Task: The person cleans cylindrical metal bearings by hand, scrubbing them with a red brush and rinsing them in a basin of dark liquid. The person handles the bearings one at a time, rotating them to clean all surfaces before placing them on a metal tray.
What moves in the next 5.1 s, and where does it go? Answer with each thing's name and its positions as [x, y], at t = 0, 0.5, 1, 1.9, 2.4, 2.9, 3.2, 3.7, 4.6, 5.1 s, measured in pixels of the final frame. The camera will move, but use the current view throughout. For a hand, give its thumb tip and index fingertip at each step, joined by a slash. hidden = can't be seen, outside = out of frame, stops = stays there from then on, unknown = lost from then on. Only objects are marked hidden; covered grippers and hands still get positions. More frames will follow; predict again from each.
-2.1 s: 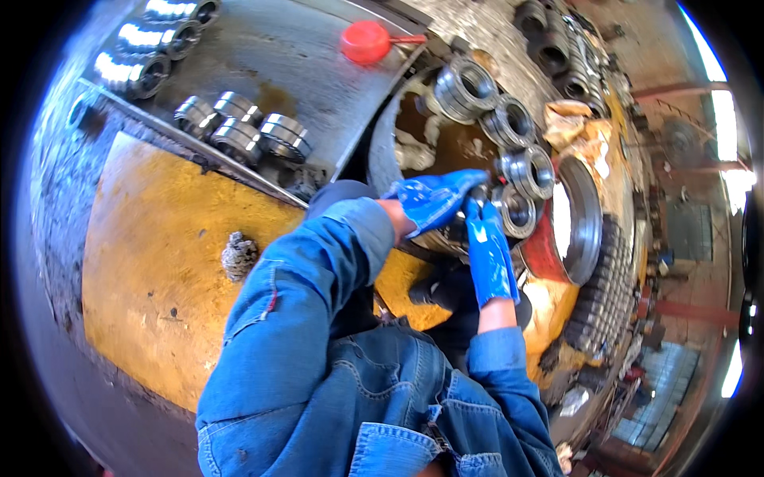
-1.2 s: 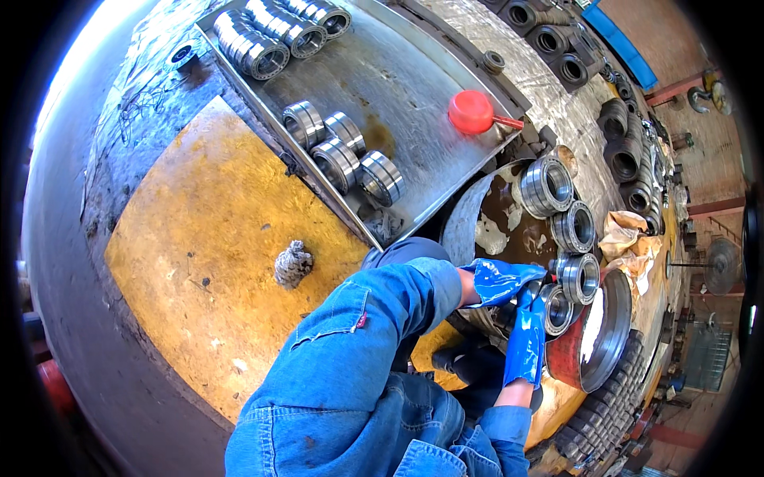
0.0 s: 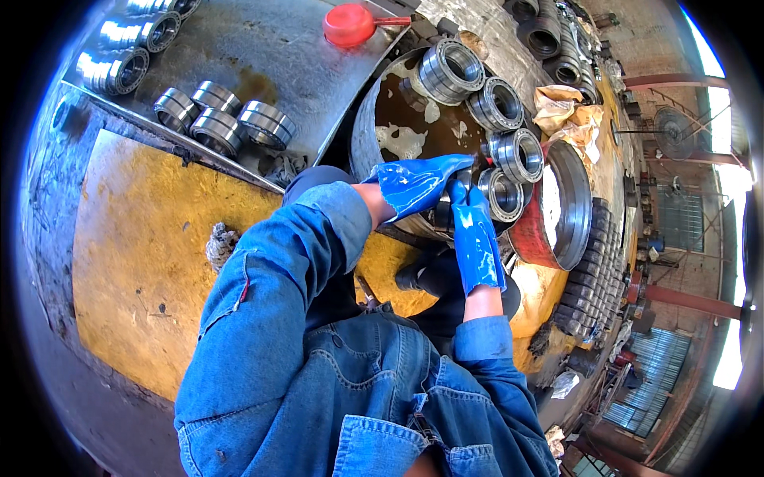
steel roller bearing: [449, 203] [449, 205] [447, 204] [449, 202] [452, 204] [454, 200] [456, 177] [303, 64] [284, 89] [309, 65]
left hand: [463, 166]/[474, 160] [462, 171]/[472, 163] [463, 170]/[472, 161] [465, 170]/[473, 163] [466, 169]/[476, 167] [465, 171]/[471, 181] [477, 140]/[491, 150] [332, 85]/[343, 75] [293, 101]/[300, 93] [427, 84]/[427, 75]
right hand: [465, 201]/[466, 199] [470, 211]/[471, 210] [471, 214]/[470, 214] [469, 210]/[468, 212] [469, 210]/[469, 213] [469, 192]/[470, 197] [477, 160]/[475, 171] [334, 60]/[342, 66] [291, 97]/[303, 103] [430, 140]/[415, 135]

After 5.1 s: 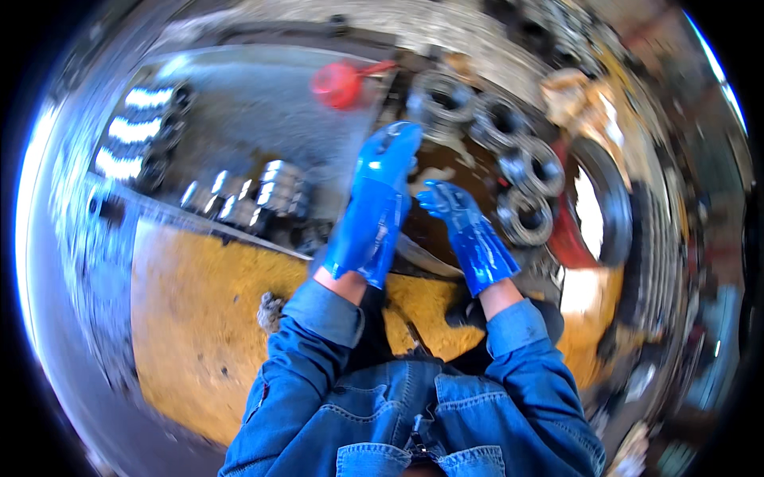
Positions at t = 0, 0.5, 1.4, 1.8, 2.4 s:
red-handled brush: [498, 189] [498, 189] [487, 202] [484, 214] [474, 200]
left hand: [407, 138]/[409, 127] [444, 195]/[443, 199] [452, 217]/[441, 218] [453, 217]/[445, 219] [462, 217]/[458, 224]
right hand: [438, 184]/[425, 181] [497, 242]/[499, 236] [475, 228]/[480, 234] [492, 241]/[502, 246] [513, 180]/[535, 165]

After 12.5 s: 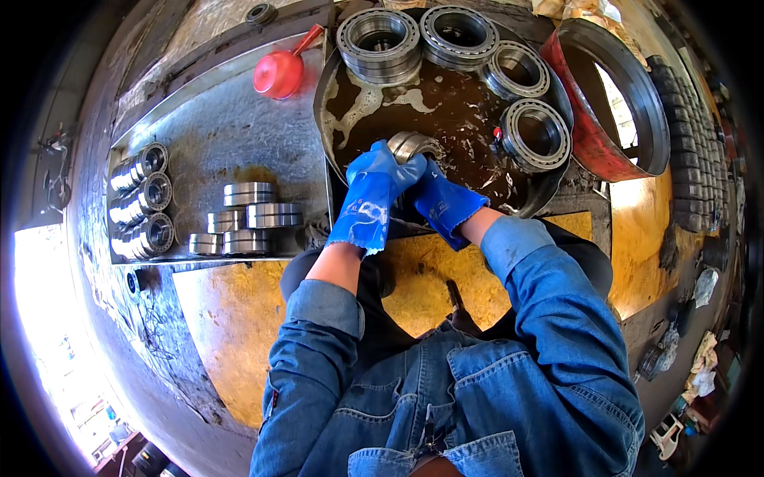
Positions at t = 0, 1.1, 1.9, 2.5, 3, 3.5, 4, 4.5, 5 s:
steel roller bearing: [412, 153] [396, 154] [393, 162] [398, 160] [387, 168] [393, 159] [394, 180] [397, 165] [387, 167]
left hand: [417, 163]/[378, 154] [411, 173]/[363, 159] [411, 158]/[380, 152] [412, 160]/[373, 144] [398, 180]/[353, 153] [388, 172]/[357, 142] [386, 165]/[358, 146] [383, 169]/[357, 144] [380, 169]/[353, 144]

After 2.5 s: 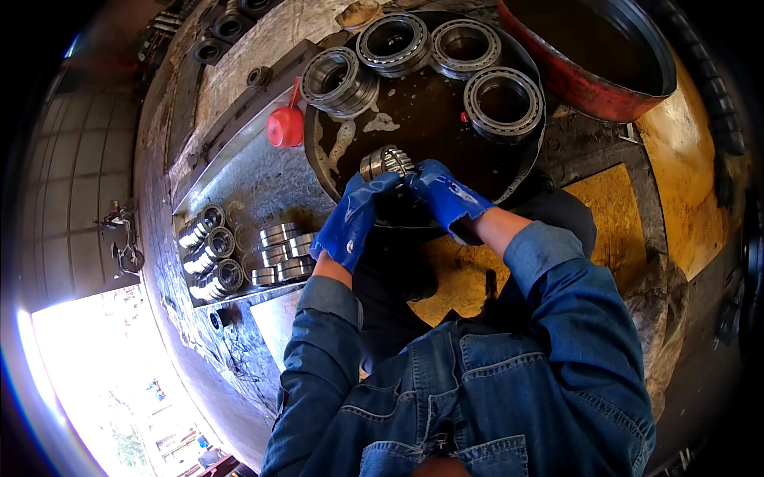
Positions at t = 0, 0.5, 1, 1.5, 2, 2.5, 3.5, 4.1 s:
steel roller bearing: [387, 171] [384, 180] [391, 170] [394, 188] [391, 175] stops
left hand: [393, 168]/[366, 163] [396, 188]/[353, 175] [389, 182]/[358, 164] [383, 177]/[360, 167] [378, 182]/[354, 166] stops
right hand: [404, 179]/[406, 180] [423, 166]/[430, 168] [398, 174]/[413, 157] [373, 173]/[379, 170] [410, 206]/[421, 196] [377, 173]/[392, 156] [387, 195]/[418, 166] [385, 194]/[413, 167]

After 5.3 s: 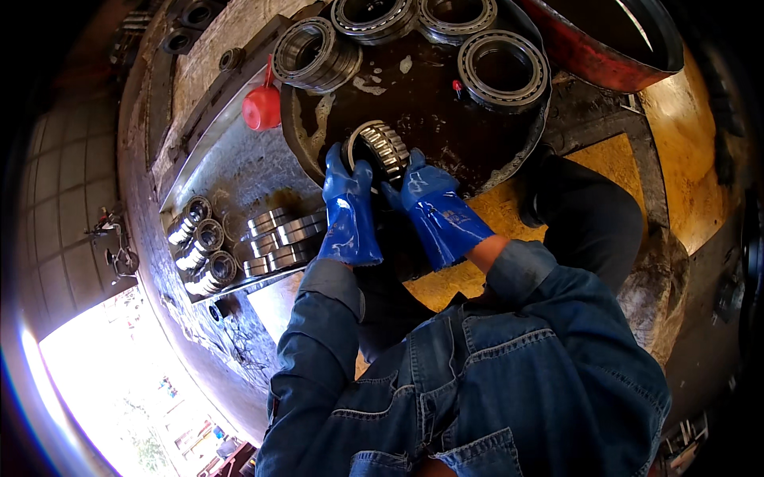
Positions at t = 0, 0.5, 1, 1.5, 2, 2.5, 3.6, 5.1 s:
steel roller bearing: [377, 151] [378, 161] [378, 150] [380, 146] [400, 138] [402, 129] [396, 130] [395, 131]
left hand: [362, 164]/[341, 145] [362, 161]/[334, 144] [372, 159]/[342, 144] [377, 155]/[345, 142] [388, 152]/[362, 141] [387, 144]/[356, 127] stops
right hand: [386, 188]/[422, 149] [357, 144]/[371, 128] [374, 146]/[391, 137] [385, 147]/[399, 125] [403, 139]/[409, 113] [407, 121]/[408, 112] [398, 126]/[400, 118] [403, 126]/[403, 114]

